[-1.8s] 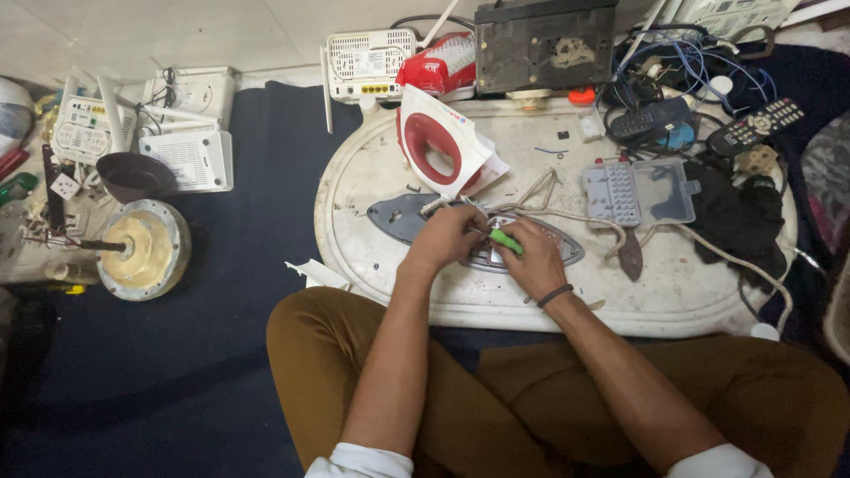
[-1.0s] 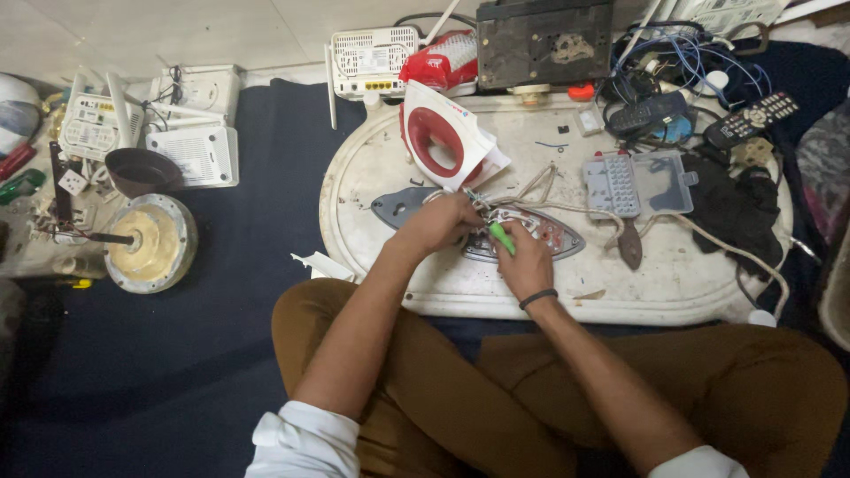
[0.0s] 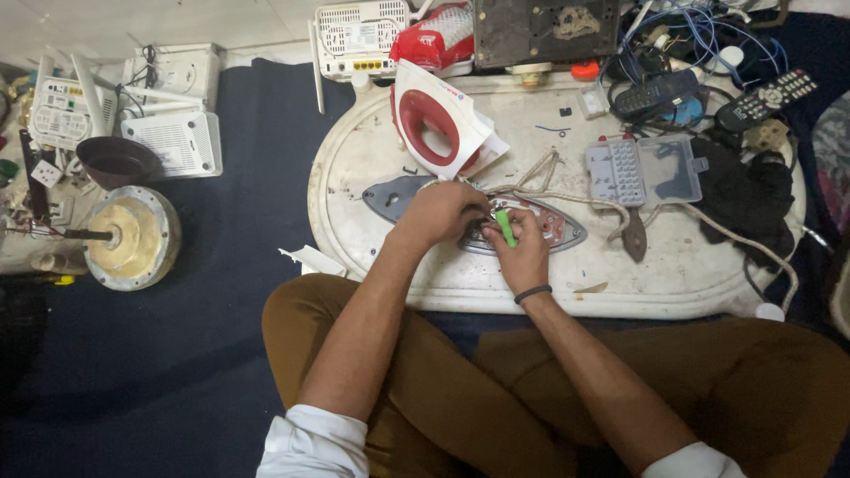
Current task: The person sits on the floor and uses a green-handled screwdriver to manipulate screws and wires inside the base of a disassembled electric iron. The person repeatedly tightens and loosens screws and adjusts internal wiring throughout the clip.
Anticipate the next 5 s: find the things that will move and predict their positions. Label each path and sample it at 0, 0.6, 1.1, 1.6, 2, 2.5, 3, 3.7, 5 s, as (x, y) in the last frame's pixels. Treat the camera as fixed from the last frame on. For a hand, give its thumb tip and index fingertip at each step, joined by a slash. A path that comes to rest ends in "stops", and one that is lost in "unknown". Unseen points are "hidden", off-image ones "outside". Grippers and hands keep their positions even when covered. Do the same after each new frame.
left hand: (479, 216)/(484, 209) (477, 219)/(480, 213) (476, 217)/(486, 202) (476, 221)/(482, 212) (477, 227)/(482, 219) (477, 225)/(482, 217) (473, 227)/(475, 220) (475, 230)/(472, 221) (475, 223)/(476, 214)

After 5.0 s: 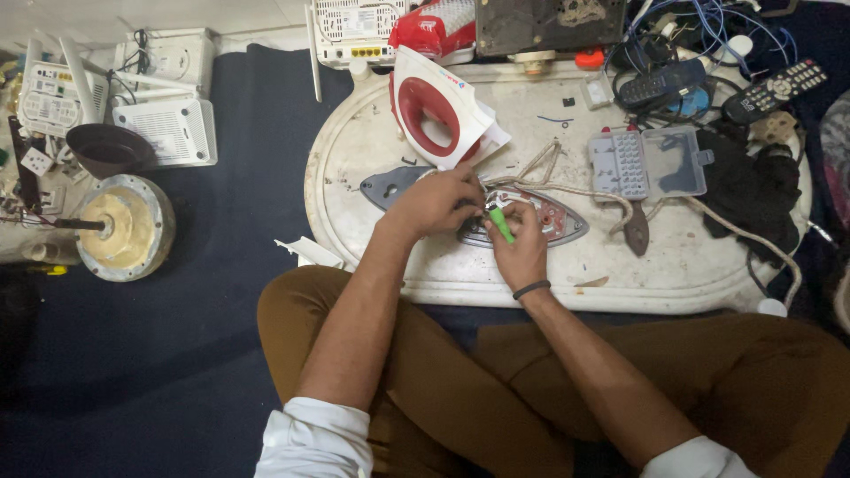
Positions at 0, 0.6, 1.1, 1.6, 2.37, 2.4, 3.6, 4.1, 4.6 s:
right hand: (488, 223)/(505, 211) (486, 224)/(506, 214) (485, 225)/(506, 214) (484, 225)/(504, 214) (482, 230)/(492, 214) (481, 232)/(490, 214) (484, 228)/(489, 217) (489, 232)/(485, 216) (477, 228)/(490, 222)

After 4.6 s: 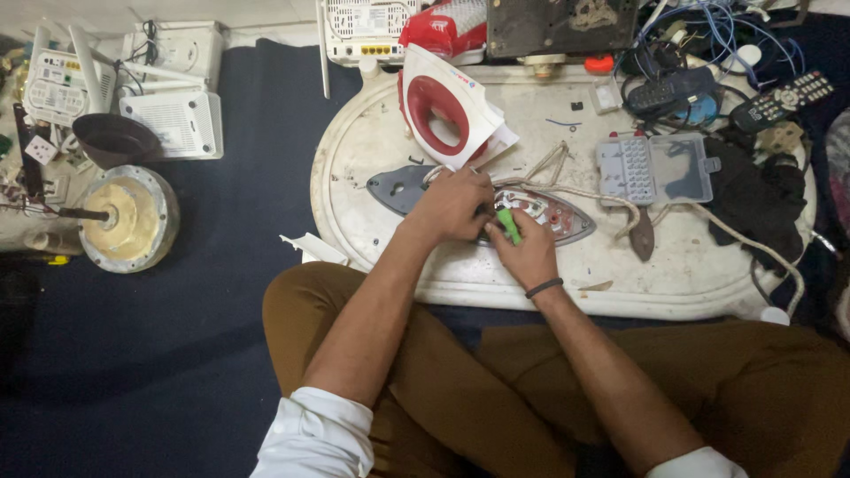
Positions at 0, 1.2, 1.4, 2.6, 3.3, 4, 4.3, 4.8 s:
right hand: (488, 226)/(500, 220) (495, 226)/(499, 220) (496, 229)/(500, 224) (506, 224)/(501, 219) (495, 229)/(498, 225) stops

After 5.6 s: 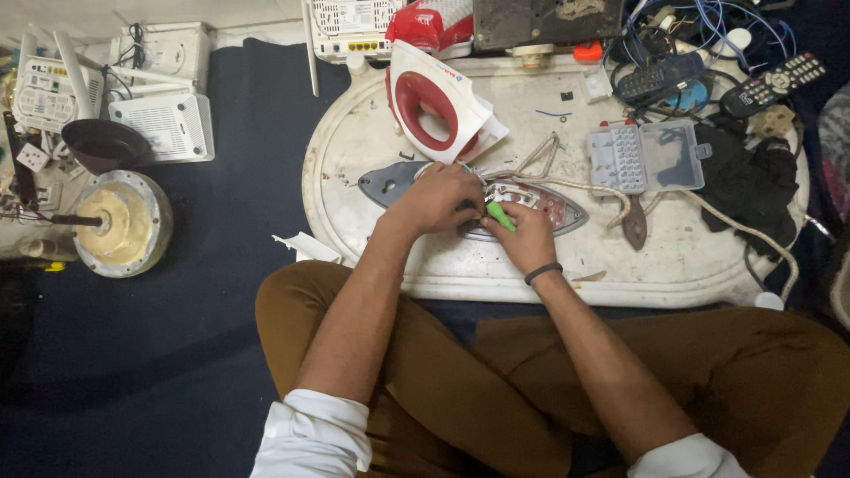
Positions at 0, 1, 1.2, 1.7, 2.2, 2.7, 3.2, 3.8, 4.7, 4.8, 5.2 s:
left hand: (473, 219)/(475, 214) (473, 220)/(473, 213) (474, 221)/(473, 215) (474, 223)/(471, 212) (474, 221)/(474, 210) (475, 221)/(476, 208) (475, 216)/(475, 210) (478, 210)/(481, 198) (475, 213)/(477, 202) stops

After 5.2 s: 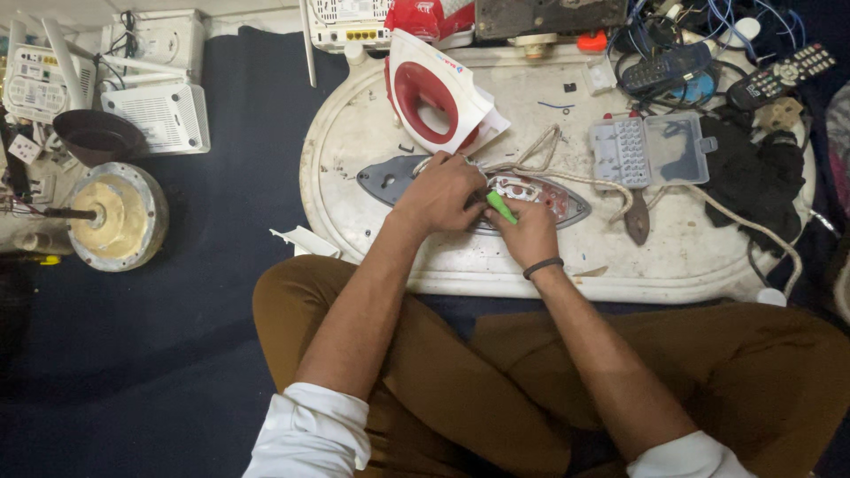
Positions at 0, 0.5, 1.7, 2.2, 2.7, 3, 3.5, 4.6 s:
green-handled screwdriver: (501, 207) (499, 208) (501, 210) (500, 211) (510, 213) (565, 199) (644, 199) (639, 233)
beige braided power cord: (606, 183) (606, 183) (606, 183) (606, 183) (606, 183) (606, 183) (619, 177) (590, 204)
left hand: (477, 210)/(476, 199) (480, 203)/(483, 192) (477, 207)/(479, 196) (479, 199)/(480, 193) (479, 202)/(482, 193) (475, 205)/(488, 187) (499, 230)/(511, 202) (561, 256)/(548, 245)
right hand: (487, 212)/(492, 201) (489, 210)/(489, 196) (485, 216)/(492, 199) (489, 215)/(490, 198) (495, 222)/(500, 206) (545, 203)/(547, 191) (634, 196)/(601, 192) (649, 225)/(603, 198)

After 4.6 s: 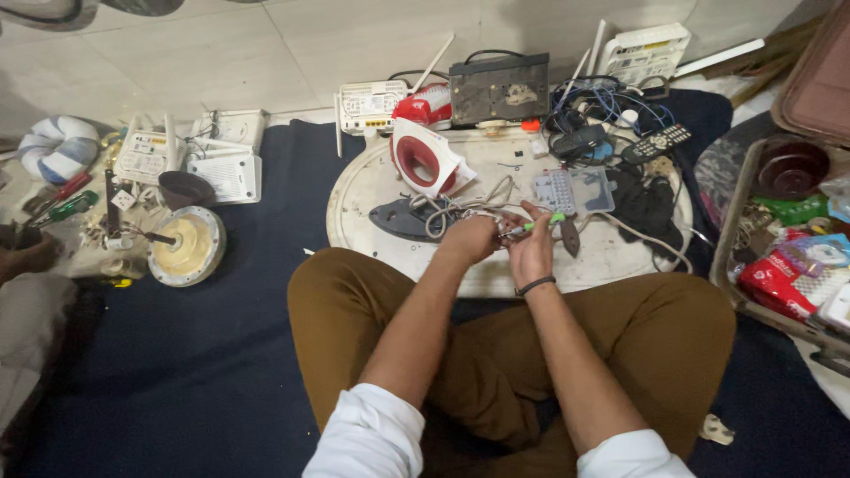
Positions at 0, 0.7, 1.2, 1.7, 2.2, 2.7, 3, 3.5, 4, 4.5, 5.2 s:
green-handled screwdriver: (547, 220) (526, 218) (497, 214) (496, 206) (493, 198) (489, 186) (477, 195) (472, 186) (470, 186) (477, 180) (471, 178)
beige braided power cord: (518, 208) (537, 195) (523, 181) (523, 181) (523, 168) (529, 178) stops
left hand: (500, 245)/(491, 239) (477, 233)/(476, 223) (476, 221)/(473, 215) (469, 191)/(474, 198) (436, 165)/(427, 169) (442, 178)/(441, 181) (450, 186)/(450, 191) (439, 179)/(434, 182) (434, 176)/(435, 176) (445, 175)/(444, 171) (445, 169)/(444, 168)
right hand: (551, 212)/(523, 199) (511, 215)/(506, 225) (481, 224)/(484, 218) (482, 209)/(488, 203) (485, 207)/(494, 195) (477, 190)/(478, 187) (468, 202)/(470, 195) (459, 190)/(469, 177) (458, 185)/(462, 187) (462, 179)/(462, 181) (455, 184)/(463, 178)

